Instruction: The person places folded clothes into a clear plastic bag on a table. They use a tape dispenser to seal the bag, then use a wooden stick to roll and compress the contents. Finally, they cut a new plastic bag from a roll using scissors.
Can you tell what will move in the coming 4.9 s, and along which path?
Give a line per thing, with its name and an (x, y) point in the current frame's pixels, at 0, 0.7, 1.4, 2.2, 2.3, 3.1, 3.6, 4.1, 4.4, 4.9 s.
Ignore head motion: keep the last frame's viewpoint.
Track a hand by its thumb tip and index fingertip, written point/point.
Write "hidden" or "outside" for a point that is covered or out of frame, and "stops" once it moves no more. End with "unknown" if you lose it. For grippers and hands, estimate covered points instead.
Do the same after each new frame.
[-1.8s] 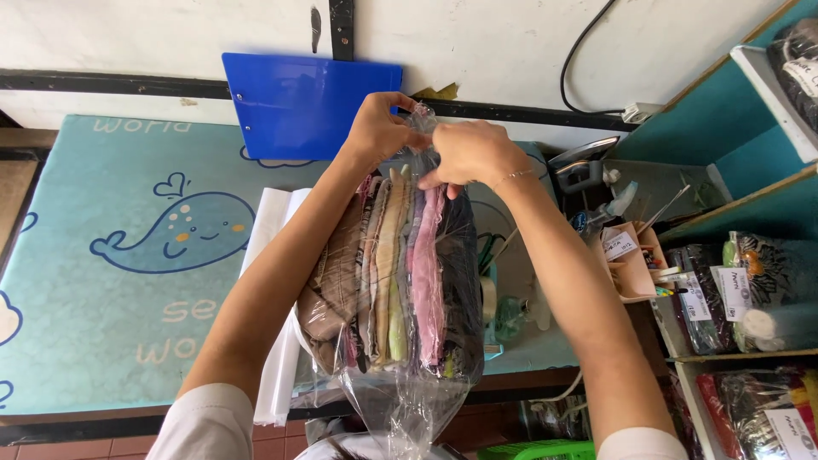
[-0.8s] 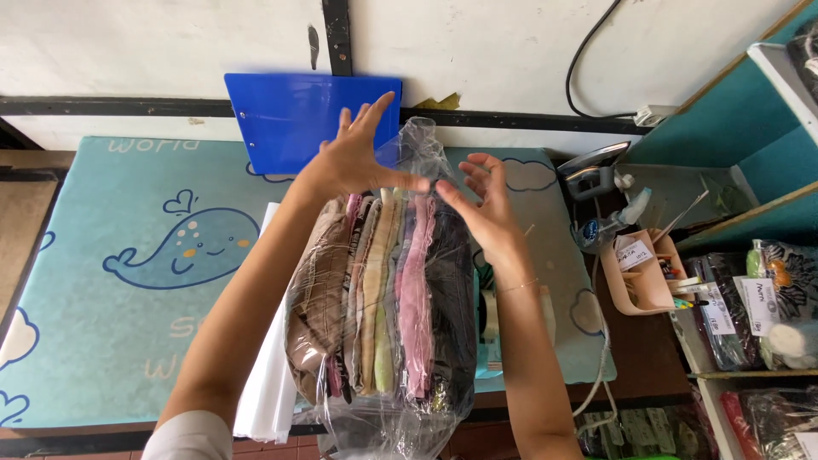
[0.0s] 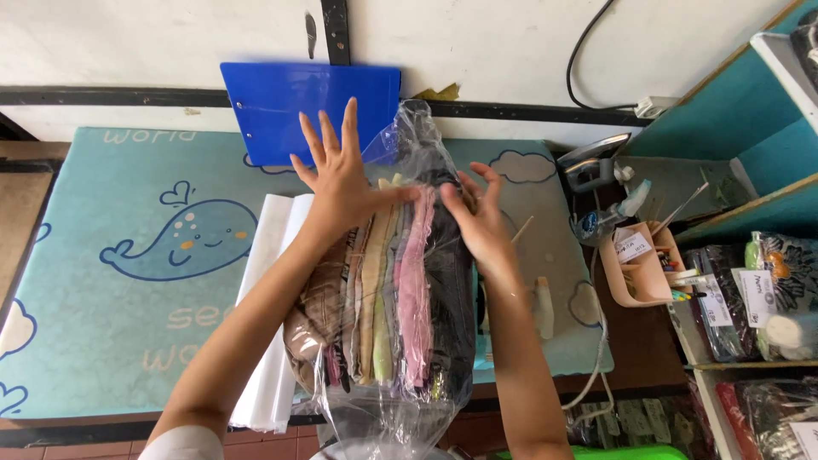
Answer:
clear plastic bag of folded clothes: (382, 284) (395, 291) (360, 319) (369, 326) (373, 319) (366, 345) (368, 338) (366, 346) (371, 332) (366, 344)
wooden stick: (519, 233) (532, 247) (542, 439) (411, 429) (407, 423) (451, 458) (414, 433) outside outside outside
left hand: (425, 196)/(351, 96) (404, 400)/(411, 371) (369, 445)/(393, 443) (420, 393)/(427, 426) (425, 384)/(427, 418) outside outside outside outside outside/(388, 459)
right hand: (449, 181)/(472, 165) (550, 221)/(540, 224) outside (394, 445)/(385, 459) (393, 445)/outside outside (446, 429)/(445, 440) outside outside outside

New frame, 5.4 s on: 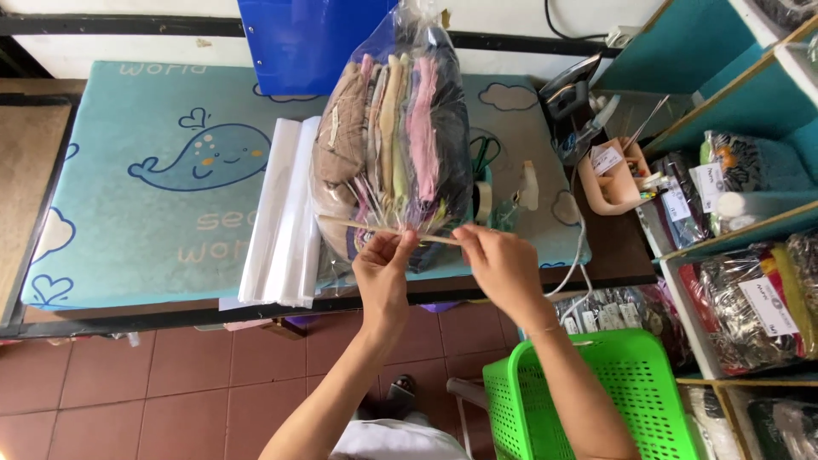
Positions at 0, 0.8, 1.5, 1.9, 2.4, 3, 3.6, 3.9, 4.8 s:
wooden stick: (399, 233) (419, 210) (415, 206) (424, 209) (423, 216) (423, 215) stops
left hand: (414, 229)/(413, 234) (340, 196)/(330, 189) (341, 185)/(339, 204) (340, 188)/(338, 207) (335, 195)/(335, 204) (338, 196)/(337, 203) (337, 190)/(337, 210) stops
right hand: (456, 233)/(462, 242) (498, 207)/(492, 236) (499, 215)/(487, 217) (518, 238)/(528, 237) (488, 221)/(484, 227) (495, 244)/(489, 263) (506, 256)/(502, 264) (445, 210)/(438, 218) (429, 226)/(436, 251)

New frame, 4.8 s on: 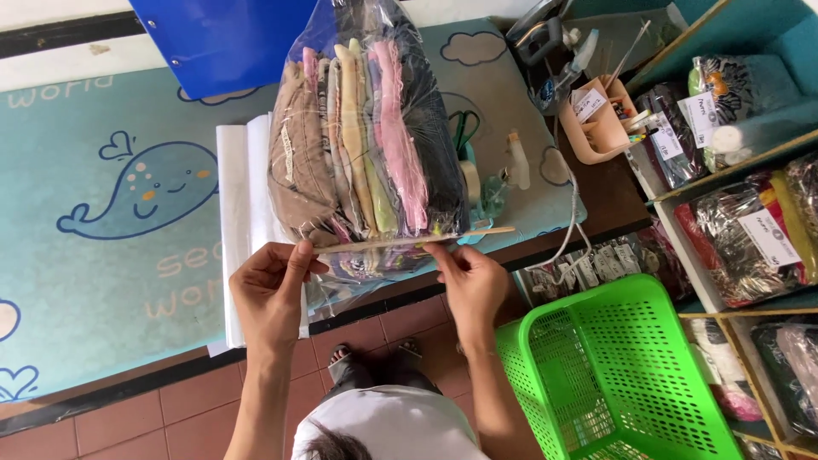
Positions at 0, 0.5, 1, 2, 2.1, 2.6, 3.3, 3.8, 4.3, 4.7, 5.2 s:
left hand: (313, 239)/(320, 259) (313, 239)/(321, 260) (310, 241)/(312, 262) (316, 242)/(317, 262) (315, 243)/(315, 261) (316, 240)/(323, 260) (310, 240)/(314, 265) (426, 296)/(420, 311) (477, 237)/(464, 223) (469, 241)/(461, 224) (470, 243)/(463, 225)
right hand: (426, 245)/(438, 270) (479, 231)/(474, 267) (484, 210)/(496, 210) (493, 242)/(500, 250) (493, 256)/(502, 266) (339, 253)/(356, 224) (340, 244)/(373, 203) (495, 241)/(505, 234) (479, 209)/(499, 214) (483, 237)/(503, 238) (488, 239)/(494, 245)

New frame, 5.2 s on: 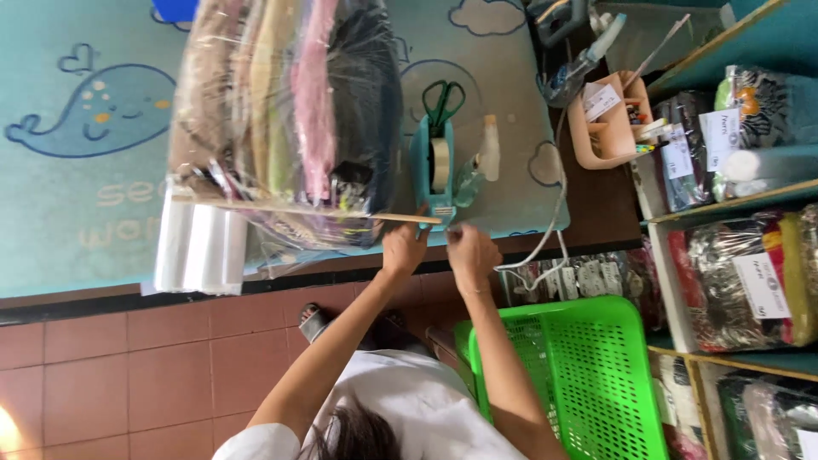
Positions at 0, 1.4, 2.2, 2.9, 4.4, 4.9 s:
clear plastic bag of folded clothes: (286, 112) (282, 98) (280, 89) (309, 107) (257, 110) (227, 68)
wooden stick: (307, 210) (316, 204) (324, 207) outside outside outside
stack of white plastic bags: (201, 236) (201, 236) (201, 236) (201, 236) hidden (336, 73)
left hand: (432, 228)/(428, 208) (236, 238)/(241, 172) (360, 201)/(375, 178) (407, 227)/(424, 210) (216, 209)/(167, 202) (79, 77)/(81, 49)
right hand: (448, 227)/(454, 235) (283, 201)/(328, 235) (428, 202)/(421, 204) (415, 27)/(404, 13) (368, 4)/(355, 20) (322, 89)/(315, 94)

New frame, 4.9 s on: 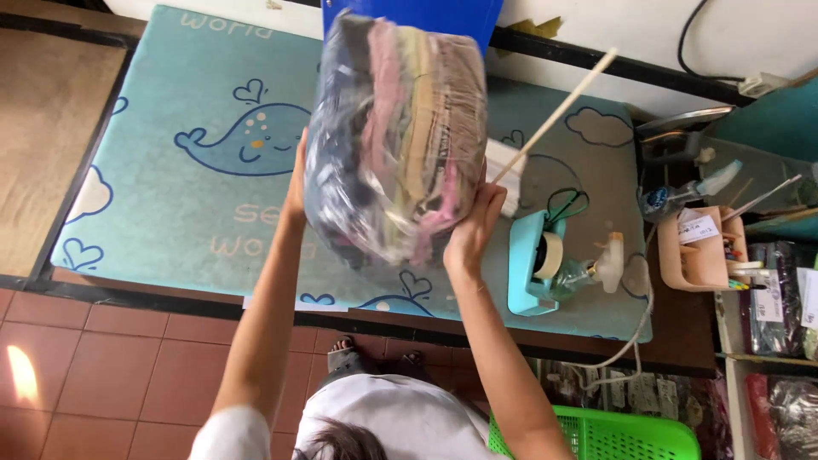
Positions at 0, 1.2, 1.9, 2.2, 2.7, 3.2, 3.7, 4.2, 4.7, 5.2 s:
clear plastic bag of folded clothes: (396, 141) (367, 141) (378, 133) (383, 130) (382, 143) (382, 140) (366, 140) (380, 140) stops
wooden stick: (550, 123) (497, 232) (340, 366) (340, 384) (518, 253) (532, 248) (392, 351) (373, 246) (346, 289) (345, 287)
stack of white plastic bags: (501, 172) (497, 189) stops
left hand: (308, 139)/(307, 112) (338, 261)/(352, 269) (392, 217)/(391, 255) (392, 213)/(389, 253) (385, 278)/(396, 304) (392, 292)/(383, 273) (378, 286)/(384, 280) (377, 299)/(383, 297) (375, 298)/(377, 302) (389, 301)/(385, 298)
right hand: (490, 185)/(479, 186) (365, 257)/(366, 293) (374, 274)/(375, 292) (369, 288)/(372, 314) (426, 266)/(406, 296) (386, 270)/(394, 270) (451, 329)/(441, 329) (436, 253)/(429, 256) (403, 300)/(383, 314) (417, 298)/(386, 296)

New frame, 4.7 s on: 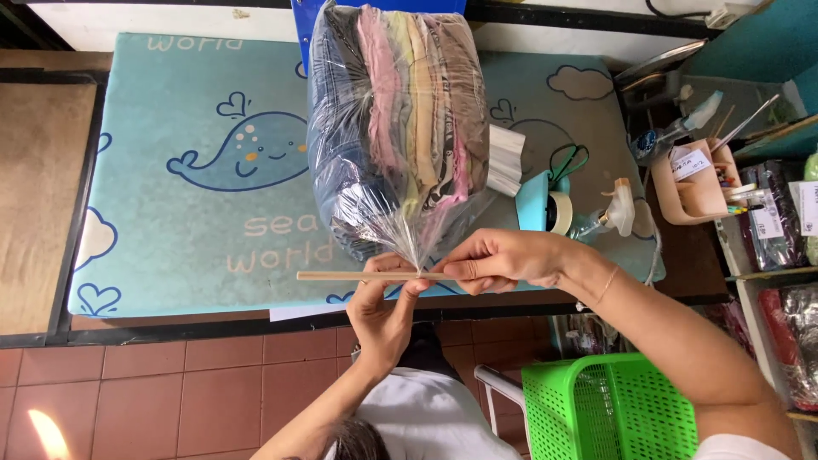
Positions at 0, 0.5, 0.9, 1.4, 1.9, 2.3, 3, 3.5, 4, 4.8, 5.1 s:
wooden stick: (390, 276) (389, 274) (387, 260) (393, 237) (404, 215) (409, 205) (413, 209) (420, 202) (405, 205) (386, 204) (389, 202)
left hand: (421, 278)/(423, 282) (433, 279)/(427, 278) (427, 254)/(426, 275) (341, 242)/(339, 236) (319, 224)/(321, 230) (315, 214)/(324, 218) (318, 215)/(325, 219) (317, 205)/(326, 214) (306, 203)/(314, 213) (289, 207)/(302, 219) (292, 206)/(304, 223)
right hand: (448, 275)/(430, 293) (462, 271)/(432, 274) (434, 258)/(440, 257) (436, 243)/(457, 229) (476, 207)/(477, 203) (501, 184)/(492, 210) (498, 197)/(486, 205) (502, 230)/(501, 218) (571, 258)/(572, 257) (568, 280)/(578, 280) (563, 270)/(560, 281)

